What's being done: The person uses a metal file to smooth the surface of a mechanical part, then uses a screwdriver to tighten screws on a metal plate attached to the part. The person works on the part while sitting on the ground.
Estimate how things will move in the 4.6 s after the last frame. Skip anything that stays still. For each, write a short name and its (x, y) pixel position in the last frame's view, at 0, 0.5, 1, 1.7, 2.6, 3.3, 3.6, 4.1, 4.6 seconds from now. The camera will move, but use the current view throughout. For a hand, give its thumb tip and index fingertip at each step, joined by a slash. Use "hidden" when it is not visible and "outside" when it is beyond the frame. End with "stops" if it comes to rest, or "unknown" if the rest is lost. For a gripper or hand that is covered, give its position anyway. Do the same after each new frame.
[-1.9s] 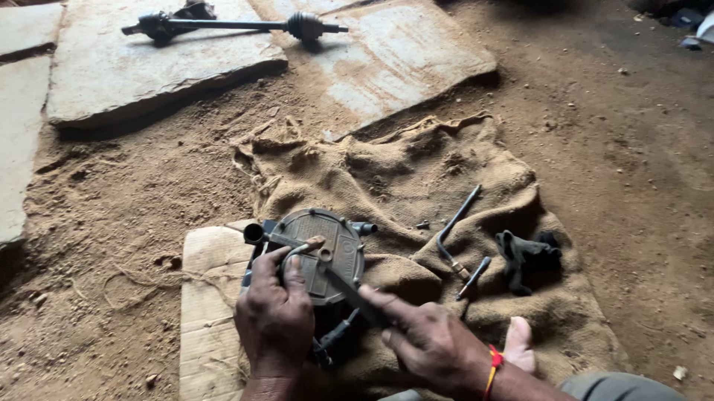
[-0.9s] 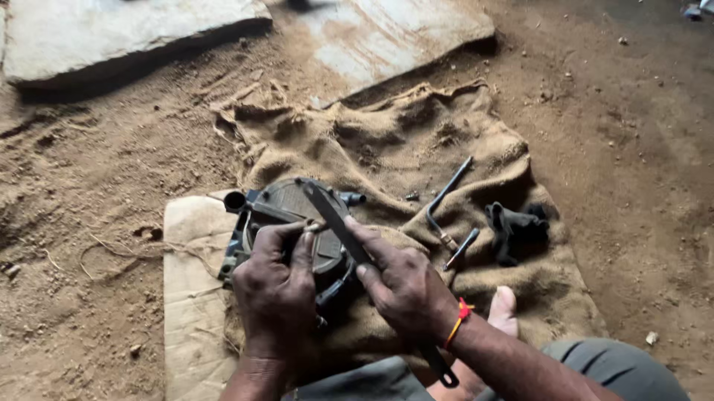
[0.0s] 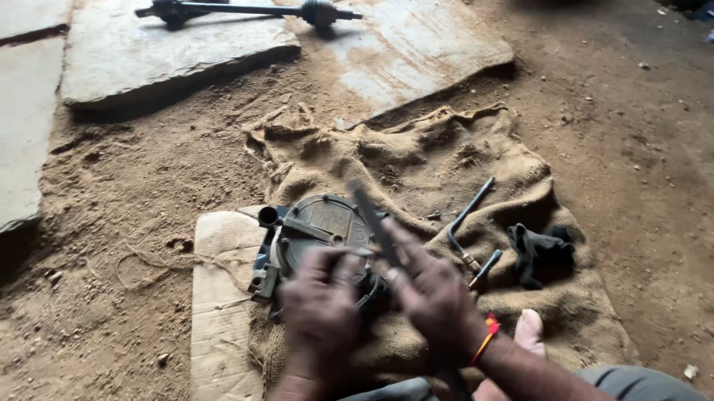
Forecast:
flat metal file blade: (406, 278) (396, 305) (368, 295) (401, 287) (401, 287) (385, 288) (392, 288) (429, 251) (416, 236)
bent metal pipe with brass fitting: (338, 256) (308, 255) (253, 240) (289, 256) (321, 255) (318, 245) (276, 247) (348, 262) (340, 268)
left hand: (346, 255)/(348, 262) (319, 246)/(318, 246) (254, 239)/(255, 232) (305, 240)/(304, 247) (334, 258)/(322, 245) (330, 248)/(334, 244) (359, 276)/(348, 279) (358, 302)/(358, 271) (364, 269)/(289, 216)
right hand: (391, 279)/(391, 221) (383, 298)/(375, 230) (363, 302)/(355, 246) (385, 276)/(381, 224) (388, 281)/(379, 228) (383, 287)/(364, 229) (389, 284)/(375, 224) (414, 252)/(409, 225) (410, 249)/(395, 245)

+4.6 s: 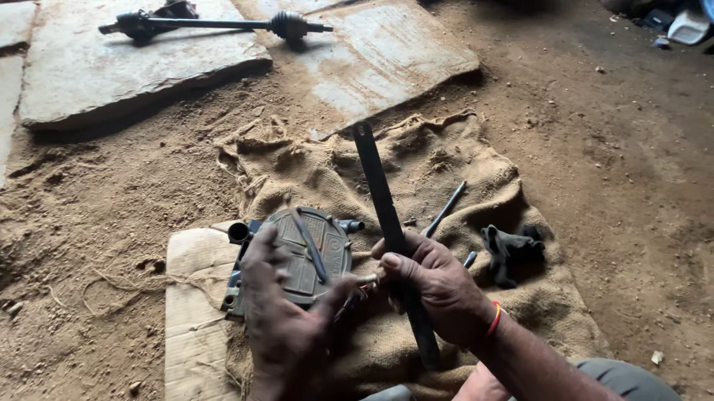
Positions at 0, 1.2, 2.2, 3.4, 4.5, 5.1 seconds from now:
flat metal file blade: (396, 245) (367, 276) (366, 276) (364, 273) (365, 279) (357, 280)
bent metal pipe with brass fitting: (324, 278) (299, 288) (298, 287) (294, 269) (317, 275) (324, 283)
left hand: (347, 278)/(272, 230) (295, 266)/(306, 274) (295, 266)/(305, 275) (310, 266)/(309, 274) (324, 281)/(319, 284) (325, 304)/(330, 284)
right hand: (391, 258)/(376, 255) (371, 287)/(344, 246) (370, 289)/(346, 244) (378, 289)/(348, 249) (373, 286)/(348, 249) (364, 300)/(335, 251)

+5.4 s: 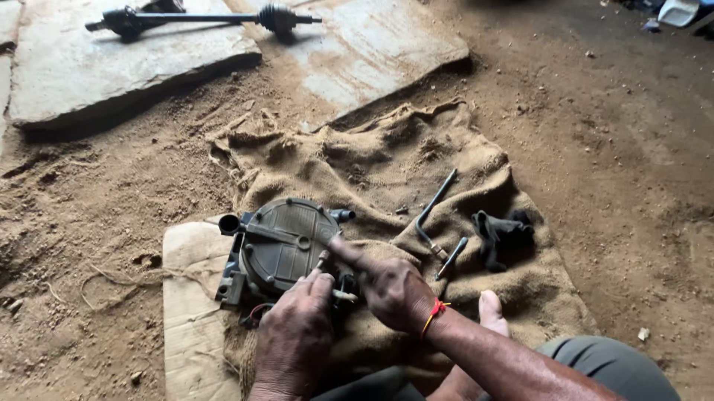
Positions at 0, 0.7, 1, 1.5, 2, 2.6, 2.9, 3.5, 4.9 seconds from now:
flat metal file blade: (357, 267) (357, 269) (355, 258) (356, 250) (349, 260) (353, 270) (363, 255) stops
bent metal pipe with brass fitting: (316, 271) (315, 273) (319, 275) (328, 267) (325, 279) (321, 277) (321, 275) (315, 277) (288, 279)
left hand: (316, 297)/(324, 277) (320, 304)/(328, 284) (322, 307)/(329, 281) (326, 280)/(321, 283) (323, 286)/(316, 281) (321, 280)/(315, 286) (319, 283)/(314, 285) (315, 274)/(307, 277) (287, 268)/(288, 270)
right hand: (362, 273)/(332, 234) (369, 271)/(338, 235) (363, 258)/(336, 224) (365, 261)/(338, 226) (357, 264)/(330, 229) (351, 276)/(336, 233) (362, 267)/(347, 229) (356, 260)/(342, 220) (357, 262)/(342, 221)

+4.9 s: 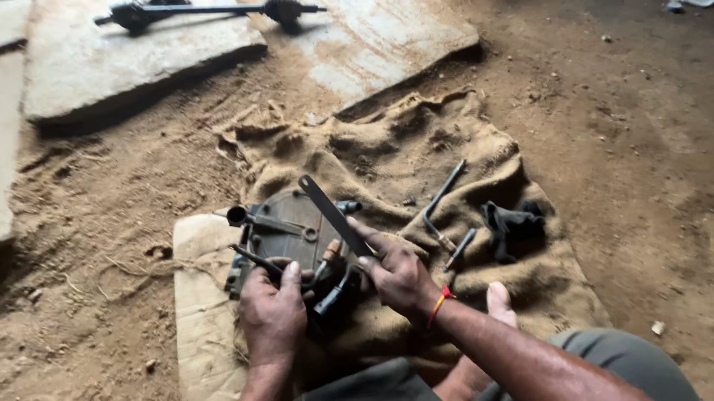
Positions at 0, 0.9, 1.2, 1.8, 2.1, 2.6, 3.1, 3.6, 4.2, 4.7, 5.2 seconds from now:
flat metal file blade: (365, 252) (358, 255) (356, 263) (356, 262) (355, 264) (356, 253) (347, 262) (350, 251) (348, 252) (360, 252) (348, 250)
bent metal pipe with brass fitting: (292, 280) (292, 272) (291, 272) (309, 277) (321, 275) (325, 277) (323, 279) (325, 277) (321, 275) (314, 269) (309, 267)
left hand: (292, 268)/(293, 271) (294, 266)/(295, 269) (295, 270)/(251, 258) (315, 284)/(300, 277) (327, 278)/(313, 282) (329, 288)/(319, 269) (331, 283)/(319, 266) (330, 285)/(320, 268) (329, 284)/(318, 265) (313, 267)/(308, 261) (312, 268)/(310, 262)
right hand: (361, 260)/(344, 220) (359, 268)/(343, 226) (356, 278)/(339, 234) (358, 276)/(339, 231) (357, 275)/(340, 233) (355, 262)/(340, 227) (350, 269)/(330, 227) (351, 263)/(332, 229) (350, 258)/(331, 220) (357, 258)/(343, 218) (350, 261)/(335, 224)

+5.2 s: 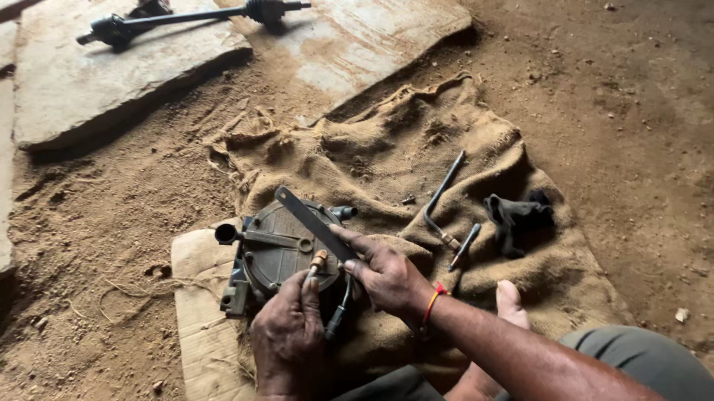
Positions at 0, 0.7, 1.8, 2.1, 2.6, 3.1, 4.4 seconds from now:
flat metal file blade: (349, 257) (344, 276) (347, 276) (353, 273) (359, 262) (349, 269) (343, 244)
bent metal pipe with brass fitting: (309, 278) (307, 284) (307, 278) (309, 279) (297, 279) (305, 280) (257, 279)
left hand: (311, 280)/(310, 273) (310, 275)/(310, 274) (306, 276)/(306, 272) (307, 277)/(306, 275) (292, 276)/(293, 279) (304, 279)/(307, 284) (246, 279)/(266, 273)
right hand: (351, 269)/(334, 232) (345, 278)/(328, 242) (346, 285)/(330, 245) (350, 278)/(334, 239) (361, 273)/(350, 232) (351, 276)/(334, 237) (426, 233)/(433, 228)

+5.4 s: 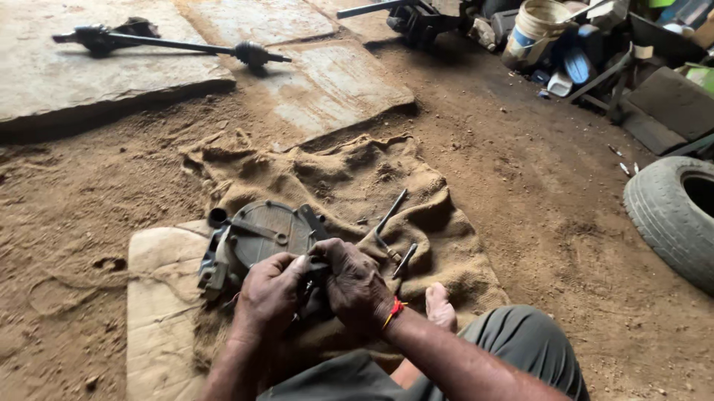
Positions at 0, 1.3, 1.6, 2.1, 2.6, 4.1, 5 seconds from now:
bent metal pipe with brass fitting: (307, 265) (316, 244) (290, 260) (311, 273) (295, 238) (327, 255) (315, 242)
dark rag: (320, 271) (362, 250) (331, 273) (371, 322) (347, 269) (357, 261) (367, 258)
left hand: (304, 258)/(314, 269) (308, 221)/(288, 217) (296, 232)/(304, 230) (288, 219)/(300, 217) (301, 226)/(301, 223) (328, 262)/(344, 256) (304, 240)/(307, 255)
right hand: (332, 269)/(316, 248) (349, 245)/(342, 232) (338, 271)/(328, 251) (344, 279)/(336, 288) (351, 274)/(334, 249) (381, 237)/(360, 212) (368, 262)/(349, 255)

